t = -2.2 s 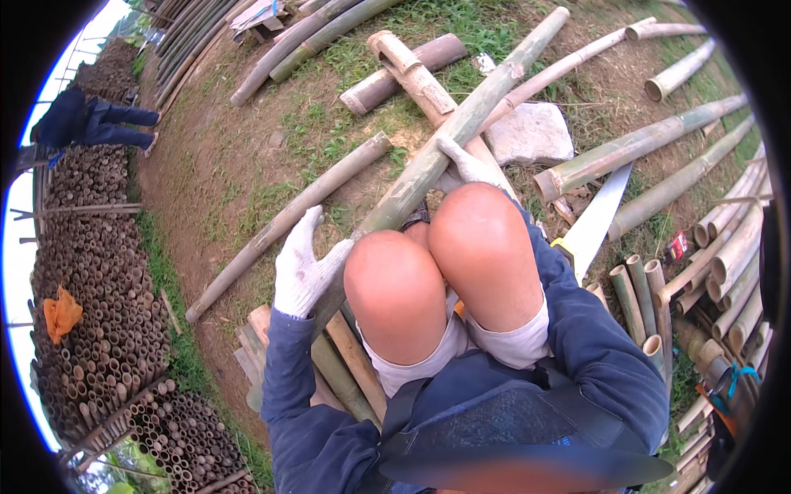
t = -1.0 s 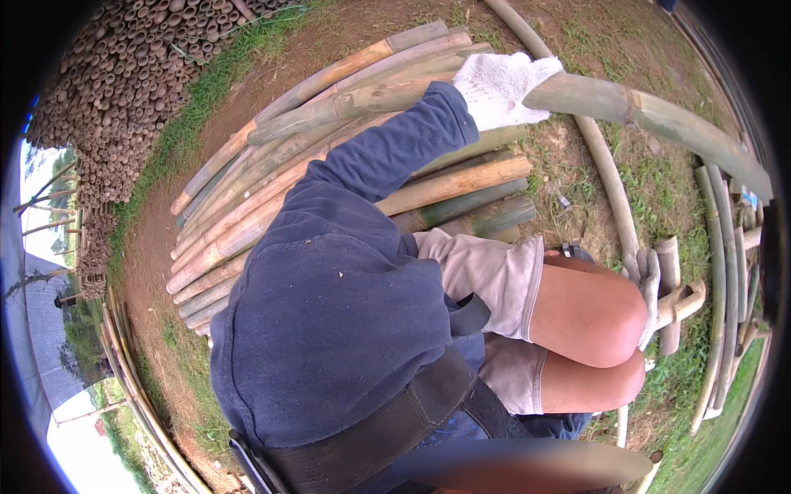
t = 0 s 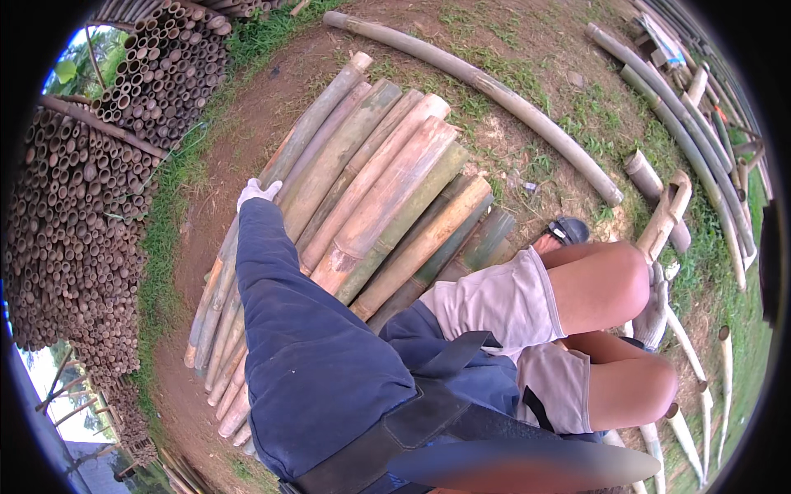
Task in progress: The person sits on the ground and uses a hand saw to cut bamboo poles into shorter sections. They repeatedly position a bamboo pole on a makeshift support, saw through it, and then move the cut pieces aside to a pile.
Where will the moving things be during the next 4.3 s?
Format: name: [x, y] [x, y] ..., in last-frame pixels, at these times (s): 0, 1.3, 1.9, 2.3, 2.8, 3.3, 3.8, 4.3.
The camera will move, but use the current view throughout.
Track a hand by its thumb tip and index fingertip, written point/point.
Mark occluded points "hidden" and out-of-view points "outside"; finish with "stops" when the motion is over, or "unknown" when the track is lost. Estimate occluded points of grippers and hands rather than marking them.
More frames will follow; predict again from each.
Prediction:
green bamboo section: [274, 177] [296, 168] [296, 168] hidden hidden hidden hidden hidden
grey-green bamboo section: [488, 84] [503, 112] [578, 182] [613, 251] [693, 353] outside outside outside
left hand: [280, 184]/[256, 184] [558, 169]/[571, 159] [554, 155]/[531, 143] [601, 150]/[597, 158] [732, 351]/[732, 346] outside [606, 422]/[621, 434] [632, 357]/[647, 374]
right hand: [664, 282]/[653, 262] [626, 306]/[623, 294] [671, 299]/[672, 290] [648, 383]/[648, 374] [519, 443]/[527, 430] [469, 438]/[474, 427] outside outside

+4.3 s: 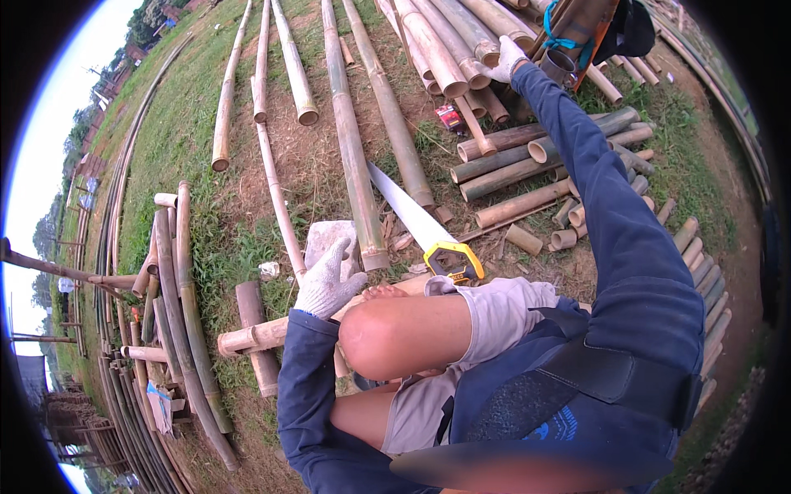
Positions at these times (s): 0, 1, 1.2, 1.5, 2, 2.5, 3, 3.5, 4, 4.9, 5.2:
grey-green bamboo section: [460, 21] [444, 8] stops
long thick bamboo pole: [346, 123] [346, 123] [346, 123] [346, 123] [346, 123] [346, 123] [346, 123] [336, 102] [270, 151] [276, 238] [280, 228]
flat split bamboo slat: [473, 123] [466, 113] [473, 131] [484, 148] [481, 130] [475, 116] stops
left hand: [363, 278]/[345, 240] [366, 290]/[354, 268] [369, 291]/[356, 265] [376, 290]/[361, 268] [363, 294]/[356, 275] [373, 294]/[364, 279] [368, 301]/[358, 288] [393, 247]/[369, 244] [309, 386]/[302, 363] [323, 444]/[283, 436] [324, 393]/[284, 380]
right hand: [492, 38]/[486, 46] [467, 143]/[481, 138] [484, 174]/[493, 167] [500, 201]/[510, 187] [467, 123]/[480, 110] [484, 141]/[496, 132] [437, 216]/[440, 191] [394, 234]/[393, 209] [340, 229]/[336, 228] [277, 214]/[279, 217] [279, 225]/[285, 226]

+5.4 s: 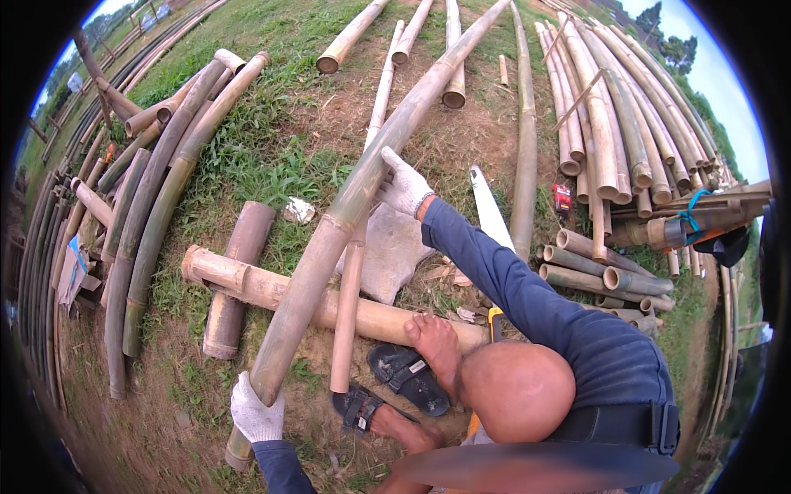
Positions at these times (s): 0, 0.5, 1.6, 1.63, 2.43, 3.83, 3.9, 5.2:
long thick bamboo pole: [365, 179] [335, 262] [342, 224] [341, 228] [272, 260] [243, 393] [235, 384] [279, 245]
left hand: [282, 396]/[246, 371] [302, 462]/[289, 435] outside/[272, 474] outside/[274, 484] [258, 364]/[220, 339] [253, 484]/[228, 477] [253, 487]/[222, 481] [330, 478]/[313, 479]
right hand: [384, 148]/[373, 156] [367, 175]/[373, 182] [352, 184]/[342, 195] [350, 184]/[341, 192] [332, 187]/[336, 201] [321, 250]/[305, 238] [306, 233]/[297, 227] [338, 233]/[331, 242]

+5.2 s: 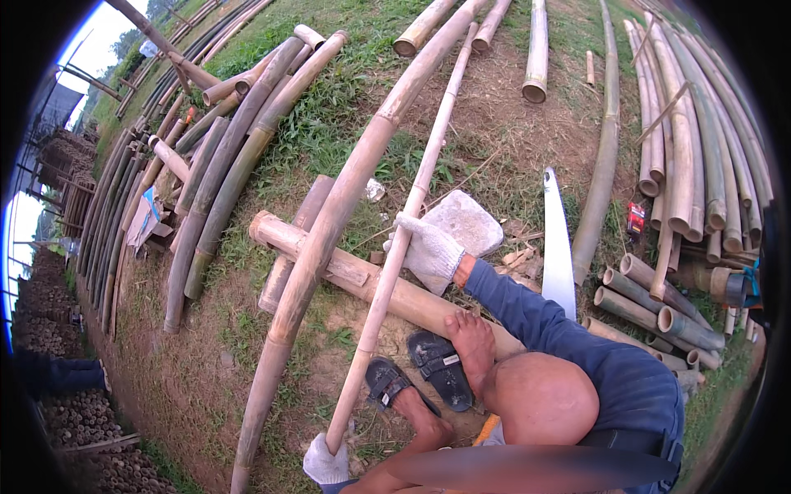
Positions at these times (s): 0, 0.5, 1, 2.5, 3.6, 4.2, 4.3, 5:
long thick bamboo pole: [331, 220] [331, 220] [331, 220] [331, 220] [331, 220] [278, 287] [276, 283] [299, 279]
thin pale bamboo pole: [405, 228] [376, 238] [393, 292] [272, 431] [271, 341] [264, 364] [259, 373] [251, 427]
left hand: [340, 441]/[325, 438] [293, 463]/[285, 466] [295, 488]/[289, 490] [242, 448]/[244, 446] [292, 363]/[260, 350] [309, 322]/[282, 297] [306, 327]/[281, 304] [293, 374]/[265, 353]
right hand: [398, 219]/[391, 226] [384, 208]/[371, 224] [379, 290]/[364, 279] [383, 287]/[337, 282] [324, 255]/[304, 228] [359, 223]/[331, 203] [361, 225]/[330, 209] [519, 294]/[524, 268]

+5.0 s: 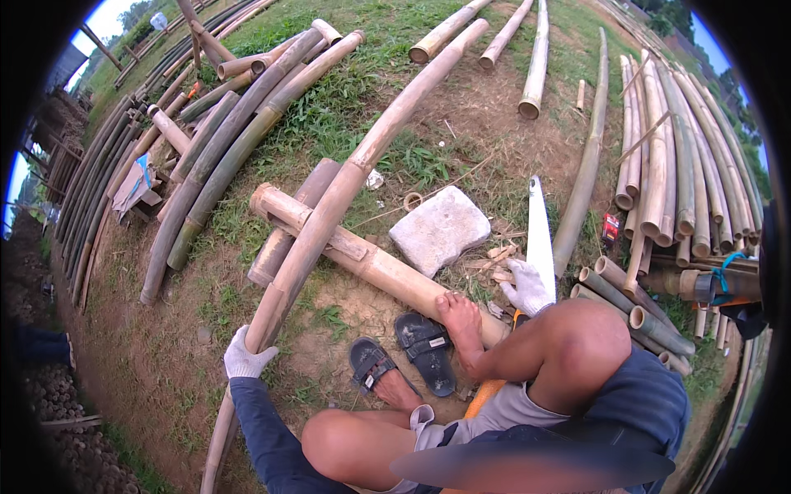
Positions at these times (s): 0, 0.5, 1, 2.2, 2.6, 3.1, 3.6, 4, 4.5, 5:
long thick bamboo pole: [315, 235] [328, 208] [325, 207] [304, 239] [297, 260] [295, 262] [291, 271] stops
thin pale bamboo pole: [231, 401] [236, 387] [234, 399] [233, 394] [224, 433] [224, 435] [223, 433] [223, 424] stops
hand saw with yellow-black handle: [540, 257] [513, 257] [511, 250] [521, 304] [557, 282] [649, 215] [276, 344] [276, 341] [320, 361] [329, 368]
left hand: [276, 351]/[248, 328] [275, 318]/[254, 304] [275, 316]/[254, 301] [274, 314]/[254, 301] [279, 311]/[258, 299] [280, 309]/[260, 297] [282, 313]/[260, 299] [288, 320]/[259, 301] stops
right hand: [502, 284]/[507, 262] [533, 341]/[543, 327] [528, 354]/[538, 339] [541, 350]/[553, 336] [558, 346]/[566, 328] [680, 345]/[681, 272] [371, 323]/[371, 307] [344, 343]/[345, 319] [412, 374]/[396, 342] [403, 375]/[385, 347]

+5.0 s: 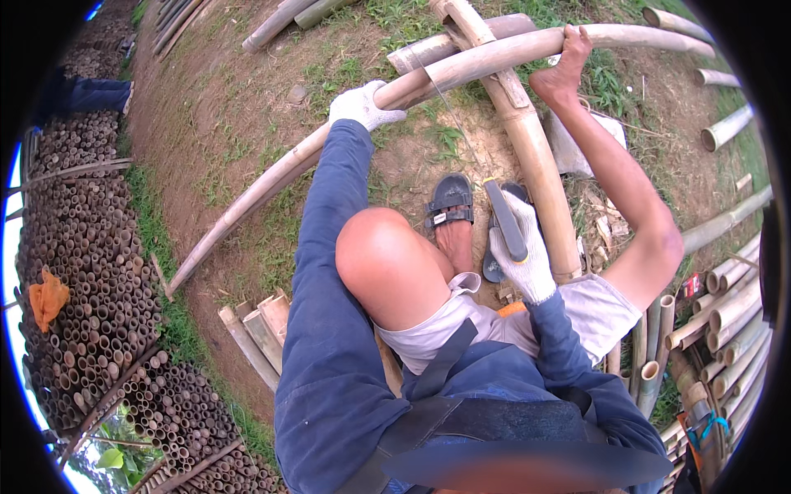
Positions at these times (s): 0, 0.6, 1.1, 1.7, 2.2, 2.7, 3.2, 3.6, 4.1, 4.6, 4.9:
thin pale bamboo pole: [278, 170] [296, 228] stops
hand saw with yellow-black handle: [476, 161] [442, 94] [443, 95] [458, 129] [486, 182] [486, 186] [446, 99] [435, 83] [489, 177] [492, 198] [425, 74]
right hand: [493, 230]/[501, 192] [451, 143]/[459, 109] [462, 151]/[469, 118] [473, 189]/[483, 150] [506, 270]/[519, 232] [509, 265]/[516, 231] [460, 151]/[469, 119] [466, 138]/[468, 112] [511, 255]/[518, 221] [510, 280]/[523, 245] [440, 129]/[451, 100]

